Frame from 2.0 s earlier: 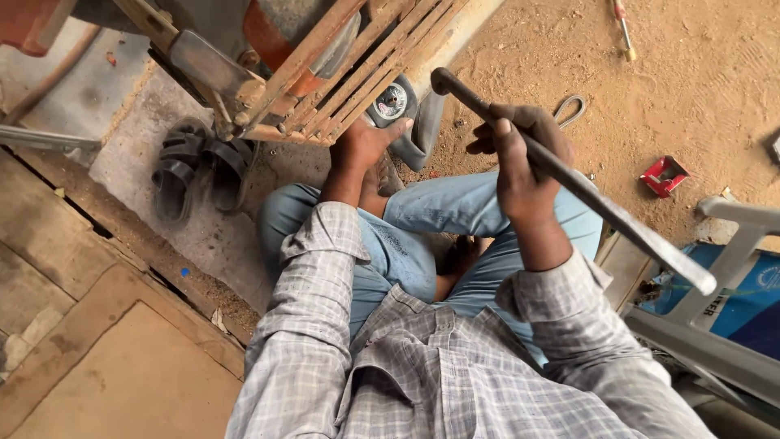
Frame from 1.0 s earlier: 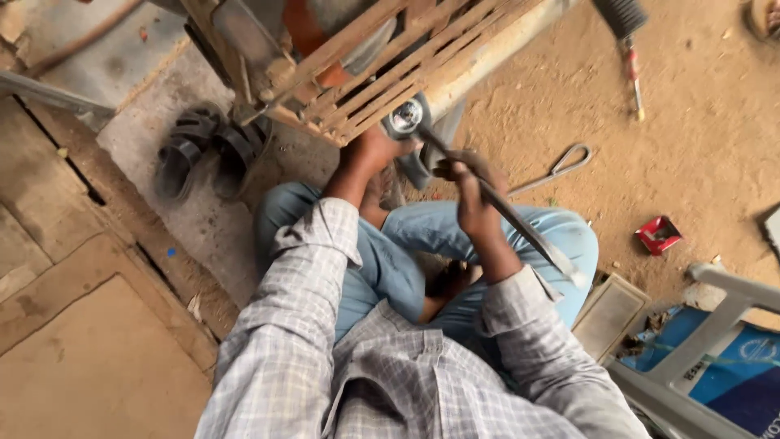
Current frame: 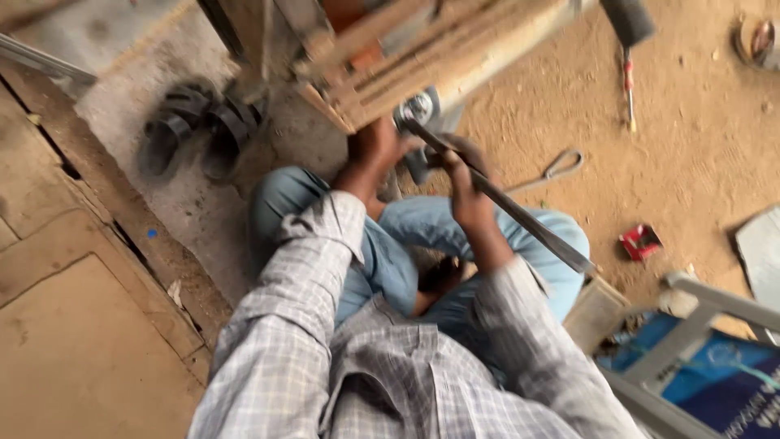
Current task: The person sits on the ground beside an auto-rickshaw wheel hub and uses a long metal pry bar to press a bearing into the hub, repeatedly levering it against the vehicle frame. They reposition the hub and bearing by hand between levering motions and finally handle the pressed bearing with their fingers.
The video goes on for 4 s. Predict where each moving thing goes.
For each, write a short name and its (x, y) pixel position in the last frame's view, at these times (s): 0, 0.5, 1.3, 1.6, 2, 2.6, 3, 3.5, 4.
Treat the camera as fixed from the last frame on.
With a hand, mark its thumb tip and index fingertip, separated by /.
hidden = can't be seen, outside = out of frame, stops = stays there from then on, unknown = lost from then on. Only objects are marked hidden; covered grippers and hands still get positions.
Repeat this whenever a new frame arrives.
long metal pry bar: (497, 198) (502, 222) (489, 171) (491, 177) (507, 150) (501, 149) (526, 139) (512, 161) (560, 172)
right hand: (455, 159)/(446, 144) (461, 157)/(449, 143) (453, 130)/(440, 126) (465, 130)/(452, 125) (460, 117)/(452, 115) (466, 109)/(455, 109) (460, 102)/(450, 105) (466, 115)/(452, 115) (482, 124)/(465, 118)

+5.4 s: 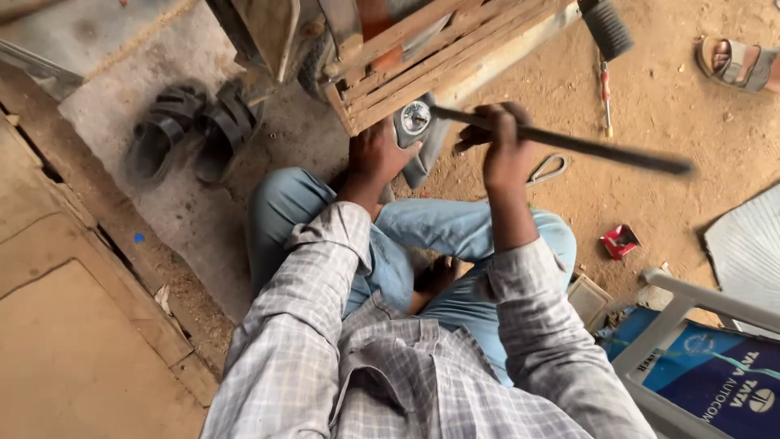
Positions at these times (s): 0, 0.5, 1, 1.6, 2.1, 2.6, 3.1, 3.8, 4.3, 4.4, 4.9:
long metal pry bar: (558, 140) (546, 179) (531, 175) (512, 181) (537, 182) (520, 214) (513, 212) (515, 211) (516, 145) (541, 148) (524, 130)
left hand: (417, 147)/(386, 99) (419, 145)/(386, 96) (421, 145)/(387, 101) (425, 147)/(392, 98) (425, 145)/(401, 91) (425, 144)/(398, 90) (424, 144)/(399, 97) stops
right hand: (507, 115)/(489, 112) (493, 118)/(472, 116) (487, 132)/(469, 128) (478, 138)/(464, 135) (493, 138)/(480, 128) (476, 150)/(458, 140) (463, 159)/(448, 141) (466, 149)/(449, 134) (472, 116)/(456, 113) (477, 114)/(458, 111) (461, 105)/(448, 107)

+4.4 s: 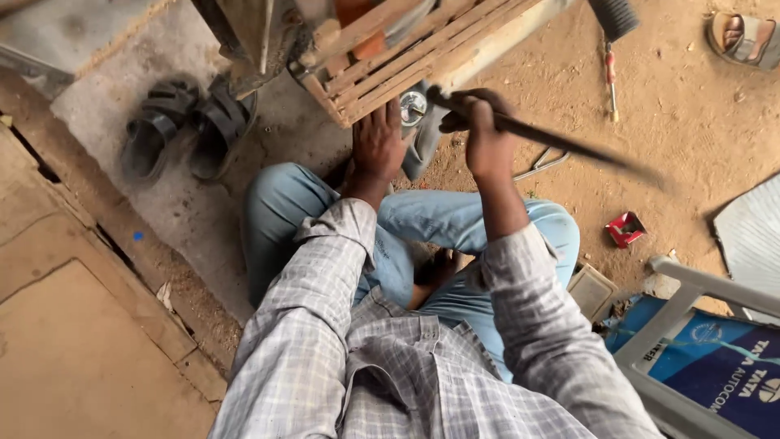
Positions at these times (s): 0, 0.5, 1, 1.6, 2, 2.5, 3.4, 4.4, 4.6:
long metal pry bar: (542, 135) (525, 117) (552, 159) (518, 192) (495, 169) (520, 172) (482, 77) (427, 149) (428, 156)
grey rubber inner tube with metal valve: (417, 116) (420, 120) (419, 122) (418, 122) (422, 113) (415, 116) (416, 113) (383, 157) (386, 160)
left hand: (413, 130)/(390, 89) (411, 124)/(393, 89) (404, 125)/(398, 91) (407, 130)/(395, 92) (420, 137)/(396, 89) (412, 141)/(379, 97) (405, 133)/(395, 139) (370, 149)/(378, 142) (378, 155)/(382, 149)
right hand: (476, 102)/(456, 99) (459, 93)/(446, 96) (453, 107)/(438, 108) (443, 129)/(427, 128) (446, 128)/(431, 125) (457, 129)/(442, 135) (424, 114)/(426, 115) (415, 151)/(414, 166) (408, 154)/(406, 170)

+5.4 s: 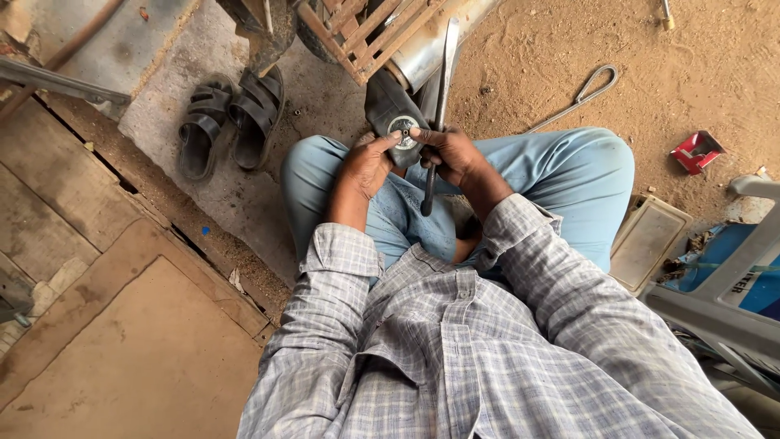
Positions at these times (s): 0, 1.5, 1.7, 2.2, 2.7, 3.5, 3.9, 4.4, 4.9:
long metal pry bar: (439, 118) (451, 114) (447, 114) (448, 118) (452, 117) (450, 116) (450, 116) (522, 108) (524, 91)
grey rubber inner tube with metal valve: (401, 129) (407, 129) (408, 130) (407, 130) (409, 127) (408, 127) (408, 128) (382, 122) (444, 136)
left hand: (396, 132)/(403, 123) (406, 137)/(405, 130) (404, 135)/(405, 128) (403, 134)/(404, 127) (408, 137)/(410, 127) (403, 131)/(405, 119) (401, 132)/(402, 120) (364, 124)/(364, 112) (428, 132)/(434, 127)
right hand: (414, 128)/(420, 134) (422, 130)/(426, 130) (420, 131)/(425, 129) (421, 131)/(425, 130) (423, 128)/(426, 128) (423, 129)/(423, 124) (424, 127)/(425, 124) (528, 90)/(523, 92) (523, 96)/(510, 85)

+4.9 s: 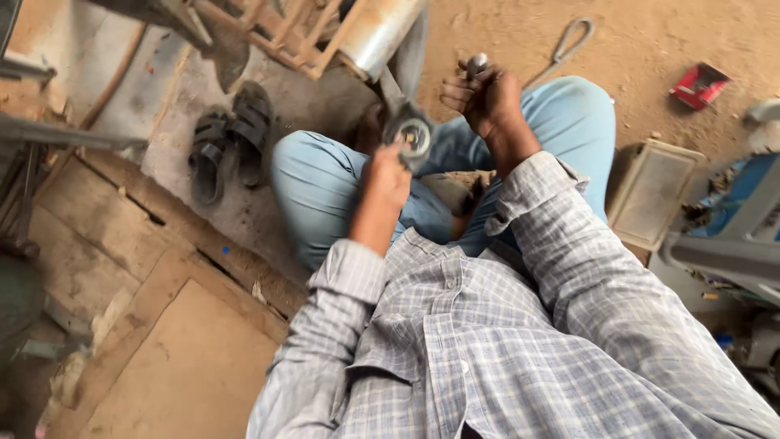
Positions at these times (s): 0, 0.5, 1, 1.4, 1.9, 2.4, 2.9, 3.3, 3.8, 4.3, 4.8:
long metal pry bar: (477, 71) (480, 93) hidden hidden hidden hidden hidden hidden hidden hidden hidden
grey rubber inner tube with metal valve: (411, 134) (408, 37) (456, 49) (430, 87) (433, 100) (454, 92) (456, 95) (454, 97) (459, 94) (462, 104) (466, 99)
left hand: (393, 134)/(399, 127) (377, 30)/(384, 17) (439, 60)/(435, 51) (421, 100)/(420, 99) (418, 113)/(415, 115) (442, 104)/(449, 103) (446, 94)/(458, 89) (450, 97)/(459, 90) (453, 99)/(462, 95) (456, 90)/(470, 89) (460, 98)/(470, 110)
right hand: (477, 77)/(461, 68) (465, 85)/(466, 87) (430, 144)/(438, 140) (432, 136)/(439, 141) (441, 148)/(450, 152) (466, 85)/(458, 81) (466, 87)/(460, 86) (470, 94)/(465, 86) (473, 95)/(465, 89) (474, 105)/(468, 101) (484, 103)/(475, 94)

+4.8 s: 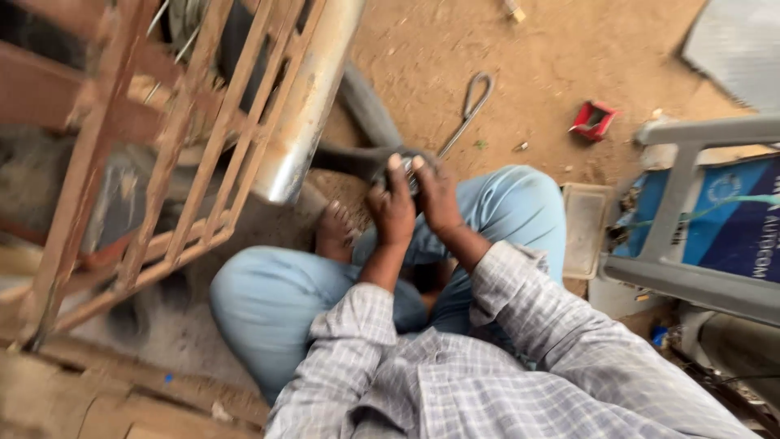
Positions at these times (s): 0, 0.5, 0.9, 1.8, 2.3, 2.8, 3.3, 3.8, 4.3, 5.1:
long metal pry bar: hidden hidden hidden hidden (443, 138) (388, 173) (396, 184) (403, 186) (402, 187) (400, 194)
grey rubber inner tube with metal valve: (400, 163) (394, 166) (401, 168) (369, 184) (351, 189) (353, 196) (351, 198) (359, 198) stops
left hand: (395, 165)/(405, 171) (392, 166)/(401, 168) (409, 182)/(411, 171) (368, 196)/(371, 186) (352, 199)/(348, 183) (351, 209)/(352, 193) (368, 213)/(357, 195) (376, 214)/(366, 195) (358, 205)/(361, 189) (355, 201)/(358, 188)
right hand: (417, 165)/(407, 156) (409, 169)/(405, 156) (419, 164)/(410, 154) (394, 184)/(382, 170) (410, 133)/(409, 123) (371, 195)/(376, 184) (368, 198)/(363, 189) (371, 200)/(370, 195) (376, 204)/(370, 191) (370, 199)/(372, 197)

